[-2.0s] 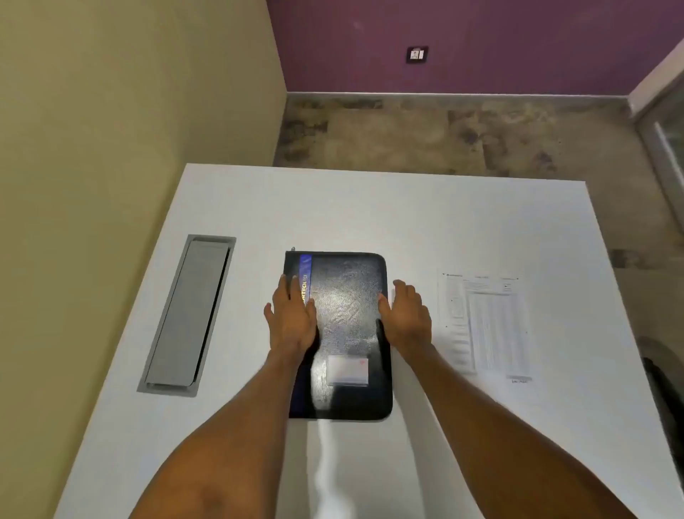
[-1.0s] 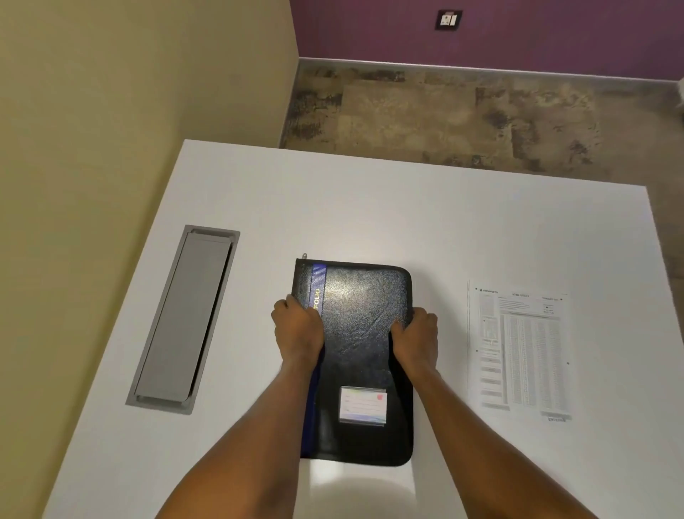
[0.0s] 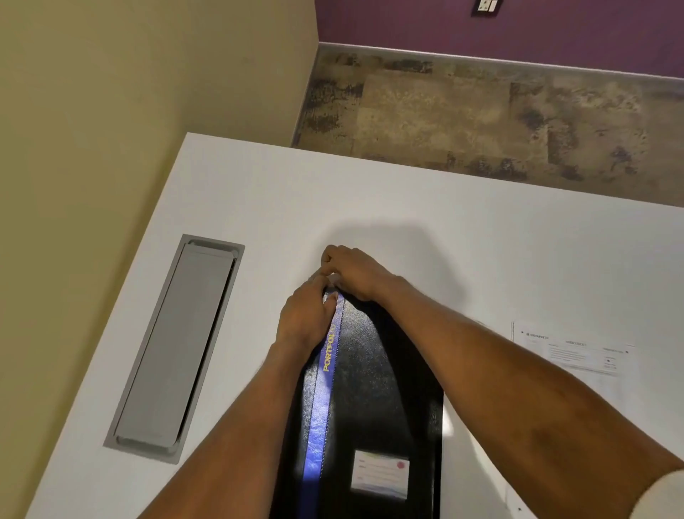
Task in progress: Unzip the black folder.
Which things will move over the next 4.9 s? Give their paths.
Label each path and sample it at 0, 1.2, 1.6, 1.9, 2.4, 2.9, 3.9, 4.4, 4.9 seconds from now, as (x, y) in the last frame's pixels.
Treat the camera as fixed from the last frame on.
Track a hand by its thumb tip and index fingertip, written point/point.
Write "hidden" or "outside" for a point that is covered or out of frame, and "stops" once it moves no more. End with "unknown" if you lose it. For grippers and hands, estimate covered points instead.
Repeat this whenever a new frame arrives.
black zippered portfolio folder: (367, 407) (373, 407) (373, 406) (374, 408) (373, 409) (386, 414) (385, 419) stops
left hand: (332, 291)/(331, 284) (327, 285)/(332, 291) (324, 280)/(316, 292) (325, 281)/(318, 290) (322, 288)/(322, 289) (336, 287)/(333, 289) (370, 295)/(362, 303) (370, 296)/(363, 302) (361, 298)/(358, 299)
right hand: (332, 280)/(317, 280) (351, 283)/(346, 286) (342, 278)/(345, 281) (347, 280)/(347, 285) (370, 288)/(370, 293) (391, 295)/(389, 301) (391, 298)/(388, 300) (383, 296)/(381, 297) (393, 296)/(392, 299)

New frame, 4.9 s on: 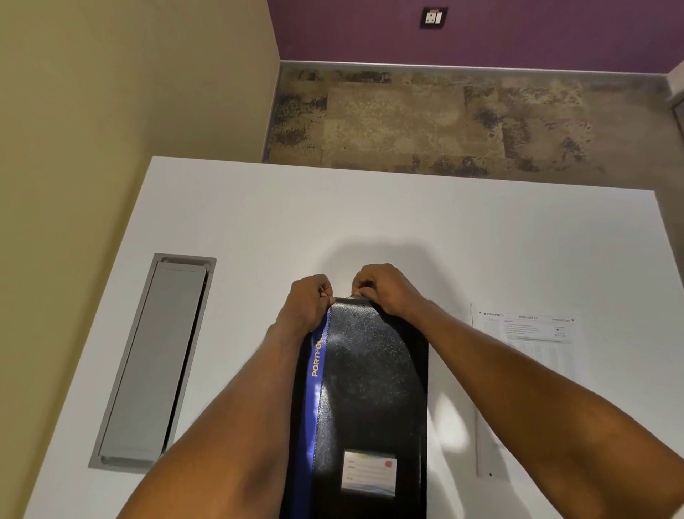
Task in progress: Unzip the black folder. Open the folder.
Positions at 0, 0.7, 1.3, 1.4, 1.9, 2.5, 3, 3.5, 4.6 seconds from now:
black zippered portfolio folder: (359, 407) (353, 408) (352, 406) (353, 404) (354, 403) (356, 397) (358, 400) (347, 410) (358, 422)
left hand: (329, 297)/(327, 298) (333, 298)/(324, 302) (333, 298)/(327, 299) (333, 298)/(326, 300) (333, 297)/(323, 304) (332, 295)/(322, 303) (332, 296)/(321, 304) (311, 348)/(303, 326) (317, 404)/(300, 400)
right hand: (359, 292)/(358, 294) (435, 336)/(433, 336) (442, 440)/(437, 440) (443, 461)/(437, 461) outside outside outside (391, 440)/(415, 417) (422, 434)/(424, 458)

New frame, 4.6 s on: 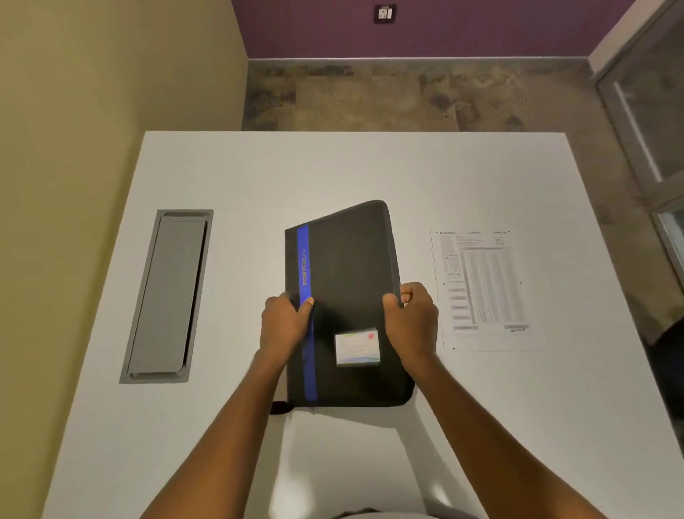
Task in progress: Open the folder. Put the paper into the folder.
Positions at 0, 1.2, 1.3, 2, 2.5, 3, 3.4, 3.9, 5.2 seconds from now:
black zippered portfolio folder: (345, 308) (283, 317) stops
stack of printed paper sheets: (483, 287) (483, 287) (483, 287) (483, 287) (483, 287) (483, 287) (483, 287) (479, 282) (506, 285)
left hand: (311, 298)/(298, 302) (155, 291)/(158, 273) (157, 295)/(156, 283) (270, 346)/(255, 319) (273, 344)/(259, 317) (425, 314)/(406, 290) (462, 293)/(437, 275) (451, 277)/(434, 280) (471, 274)/(471, 265)
right hand: (393, 295)/(394, 305) (387, 370)/(374, 332) (386, 371)/(374, 331) (385, 373)/(373, 332) (388, 376)/(383, 332) (484, 322)/(497, 289) (530, 297)/(544, 281) (529, 296)/(536, 278) (547, 278)/(530, 263)

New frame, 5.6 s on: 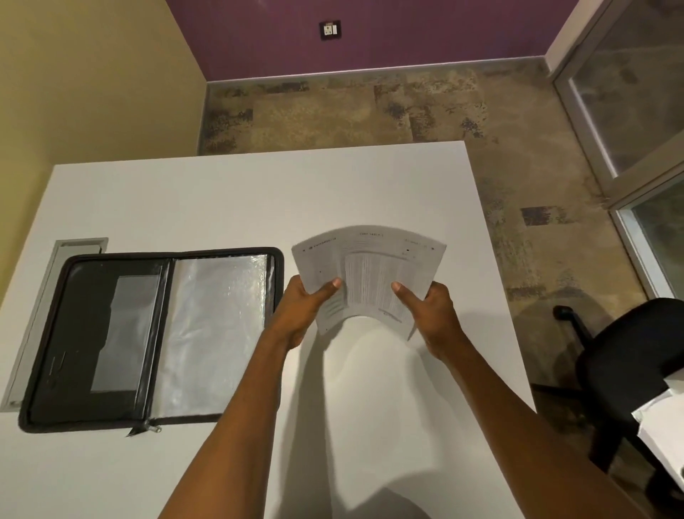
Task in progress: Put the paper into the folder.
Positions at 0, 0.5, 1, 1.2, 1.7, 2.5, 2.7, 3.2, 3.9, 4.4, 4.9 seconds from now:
stack of printed paper sheets: (368, 276) (374, 295) (372, 293) (365, 290) (302, 294) (258, 269) (252, 256) (262, 246) (240, 186) (204, 172) (191, 186)
left hand: (341, 280)/(341, 265) (345, 300)/(343, 285) (344, 299)/(342, 285) (341, 305)/(338, 292) (281, 310)/(281, 293) (180, 267)/(183, 260) (183, 265)/(188, 256) (179, 262)/(184, 266) (193, 267)/(195, 270) (199, 265)/(200, 265) (200, 267)/(201, 268)
right hand: (395, 285)/(394, 275) (387, 308)/(395, 295) (385, 304)/(398, 293) (382, 302)/(389, 287) (326, 295)/(324, 283) (267, 264)/(273, 261) (263, 252)/(265, 249) (269, 244)/(280, 242) (250, 191)/(260, 182) (220, 176)/(228, 168) (208, 185)/(213, 179)

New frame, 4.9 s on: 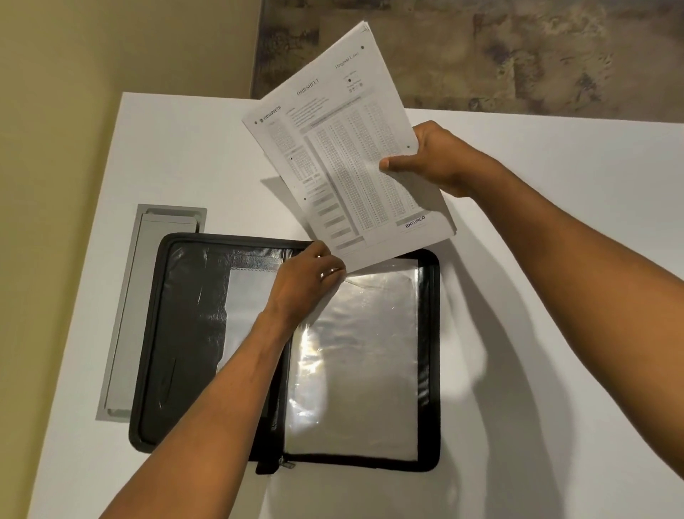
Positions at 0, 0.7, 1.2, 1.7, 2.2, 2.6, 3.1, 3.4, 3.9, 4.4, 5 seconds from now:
stack of printed paper sheets: (347, 161) (343, 173) (341, 174) (343, 185) (343, 188) (347, 191) (349, 195) (352, 200) (357, 208) (360, 221) (358, 237)
left hand: (343, 272)/(342, 273) (379, 277)/(379, 276) (401, 260)/(407, 255) (395, 297)/(404, 295) (394, 307)/(404, 293) (404, 290)/(413, 283) (401, 273)/(415, 271) (418, 261)/(423, 267) (414, 268)/(420, 272) (418, 267)/(422, 268) (419, 264)/(422, 263)
right hand: (382, 166)/(378, 154) (370, 175)/(368, 165) (367, 174)/(363, 165) (367, 187)/(366, 179) (365, 190)/(366, 181) (366, 189)/(372, 180) (369, 194)/(374, 185) (368, 197)/(375, 190) (376, 203)/(380, 201) (382, 224)/(390, 225) (400, 210)/(396, 202)

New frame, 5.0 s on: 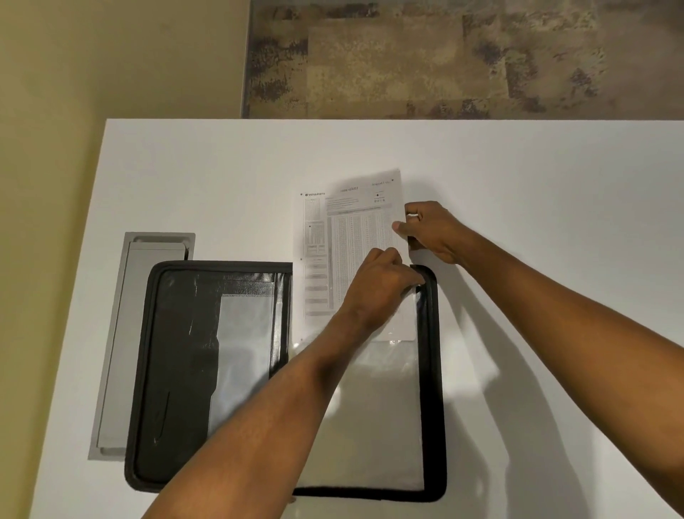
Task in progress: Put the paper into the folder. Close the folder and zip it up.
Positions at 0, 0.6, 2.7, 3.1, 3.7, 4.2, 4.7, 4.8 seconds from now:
stack of printed paper sheets: (352, 255) (350, 277) hidden (352, 391) stops
left hand: (415, 282)/(418, 281) (413, 281)/(418, 282) (412, 304)/(419, 290) (373, 292)/(378, 284) (348, 349)/(347, 311) (258, 331)/(244, 304) (158, 357)/(140, 345) (149, 357)/(127, 346)

